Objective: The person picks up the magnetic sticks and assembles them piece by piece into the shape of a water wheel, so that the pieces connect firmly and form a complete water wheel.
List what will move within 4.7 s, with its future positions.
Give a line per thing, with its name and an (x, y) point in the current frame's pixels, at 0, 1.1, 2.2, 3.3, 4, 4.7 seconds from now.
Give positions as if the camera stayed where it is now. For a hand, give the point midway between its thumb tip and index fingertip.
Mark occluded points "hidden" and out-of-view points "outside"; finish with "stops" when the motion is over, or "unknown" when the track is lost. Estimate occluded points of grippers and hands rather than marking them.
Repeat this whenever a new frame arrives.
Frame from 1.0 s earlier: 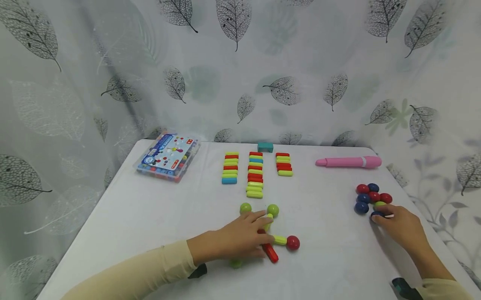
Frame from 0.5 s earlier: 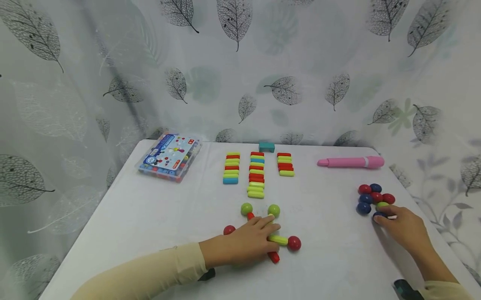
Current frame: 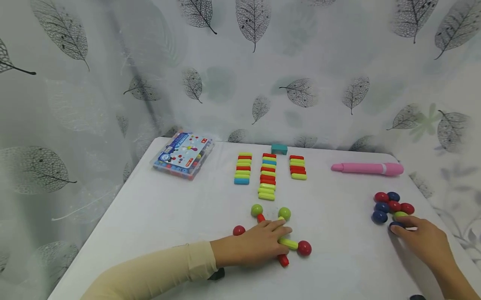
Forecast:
dark blue magnetic ball: (395, 227) (354, 235) (293, 271) stops
left hand: (283, 258) (284, 257) (285, 256) (265, 240) (251, 240) unknown
right hand: (399, 225) (357, 229) (292, 267) (303, 253) (314, 190) (302, 181)

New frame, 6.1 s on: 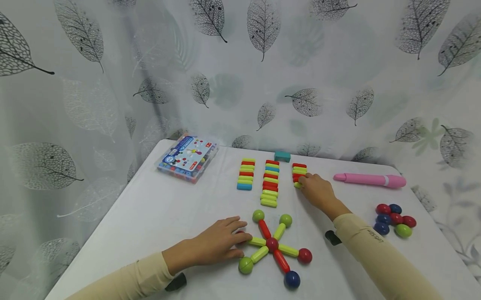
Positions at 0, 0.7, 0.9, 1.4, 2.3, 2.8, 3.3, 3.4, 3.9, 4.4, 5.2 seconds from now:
lime green magnetic stick: (300, 185) (297, 185) (289, 186) (268, 204) (272, 214) (272, 219) stops
right hand: (303, 188) (297, 189) (289, 190) (271, 208) (272, 218) (272, 221) (276, 207) (277, 205) (290, 192) (305, 183) (306, 182)

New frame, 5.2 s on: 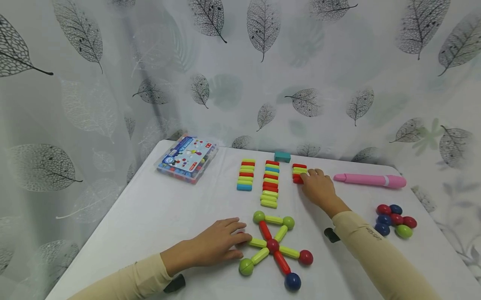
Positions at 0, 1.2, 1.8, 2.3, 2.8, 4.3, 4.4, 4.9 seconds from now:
red magnetic stick: (300, 181) (300, 181) (299, 182) (300, 180) (300, 201) (297, 235) stops
right hand: (306, 182) (306, 178) (305, 183) (304, 183) (303, 204) (299, 239) (299, 240) (300, 246)

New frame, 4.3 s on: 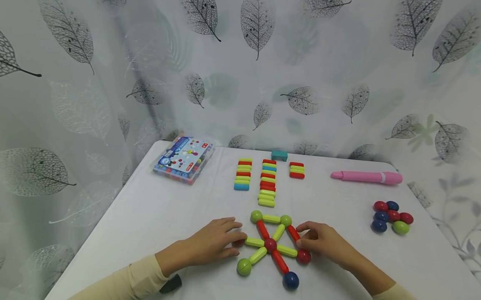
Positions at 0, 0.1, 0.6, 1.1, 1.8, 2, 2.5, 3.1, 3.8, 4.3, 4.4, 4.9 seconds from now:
magnetic stick-and-ball wheel: hidden hidden (270, 245) (270, 243) (270, 243) (270, 243) (273, 251) stops
dark blue magnetic ball: (291, 281) (291, 281) (291, 281) (291, 281) (291, 281) (291, 281) (306, 266) (303, 247) stops
lime green magnetic stick: (271, 218) (271, 218) (271, 218) (271, 218) (271, 218) (271, 218) (256, 228) (247, 238) (247, 243) stops
red magnetic stick: (295, 234) (295, 235) (295, 235) (293, 234) (293, 233) (293, 233) (281, 227) (268, 225) stops
right hand: (297, 238) (297, 239) (297, 245) (297, 241) (299, 244) (299, 243) (296, 229) (284, 220) (303, 172) (299, 173) stops

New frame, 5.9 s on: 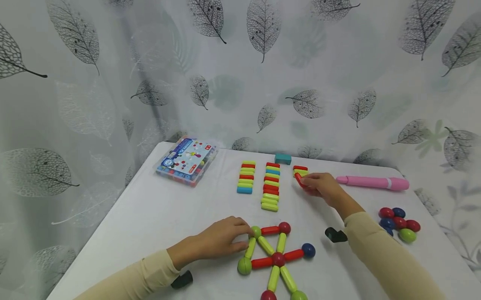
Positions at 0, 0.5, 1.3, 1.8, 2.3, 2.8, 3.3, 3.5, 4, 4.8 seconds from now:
dark blue magnetic ball: (308, 250) (308, 250) (308, 250) (310, 256) (310, 256) (310, 256) (308, 249) (301, 235) (279, 225) (278, 225)
lime green magnetic stick: (250, 247) (250, 247) (250, 247) (250, 247) (250, 247) (250, 247) (249, 255) (254, 268) (271, 291) (270, 289)
red magnetic stick: (270, 230) (270, 230) (270, 230) (270, 230) (270, 230) (270, 230) (265, 232) (260, 237) (254, 256) (253, 256)
red magnetic stick: (301, 180) (299, 197) (298, 232) (299, 240) (295, 240) (297, 241) (293, 238) (285, 232) (266, 233) (266, 232)
left hand: (254, 244) (255, 242) (257, 240) (257, 240) (257, 240) (256, 240) (253, 243) (251, 254) (254, 281) (260, 254)
right hand: (304, 179) (302, 196) (300, 232) (300, 240) (298, 242) (302, 244) (305, 245) (300, 234) (279, 222) (304, 177)

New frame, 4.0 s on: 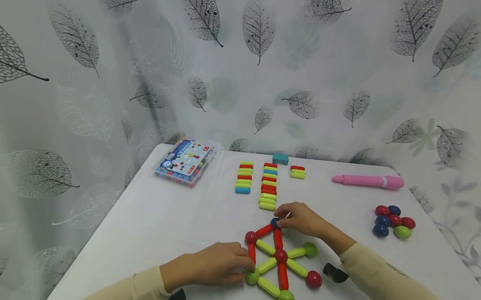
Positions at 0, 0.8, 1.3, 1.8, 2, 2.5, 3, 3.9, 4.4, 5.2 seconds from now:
lime green magnetic stick: (298, 176) (298, 176) (297, 175) (296, 174) (296, 175) (295, 175) (296, 177) (300, 177) (296, 195) (297, 232)
left hand: (252, 278) (258, 252) stops
right hand: (277, 221) (301, 176) (303, 178) (300, 178) (300, 179) (301, 178) (300, 179) (302, 176) (298, 195) (298, 232)

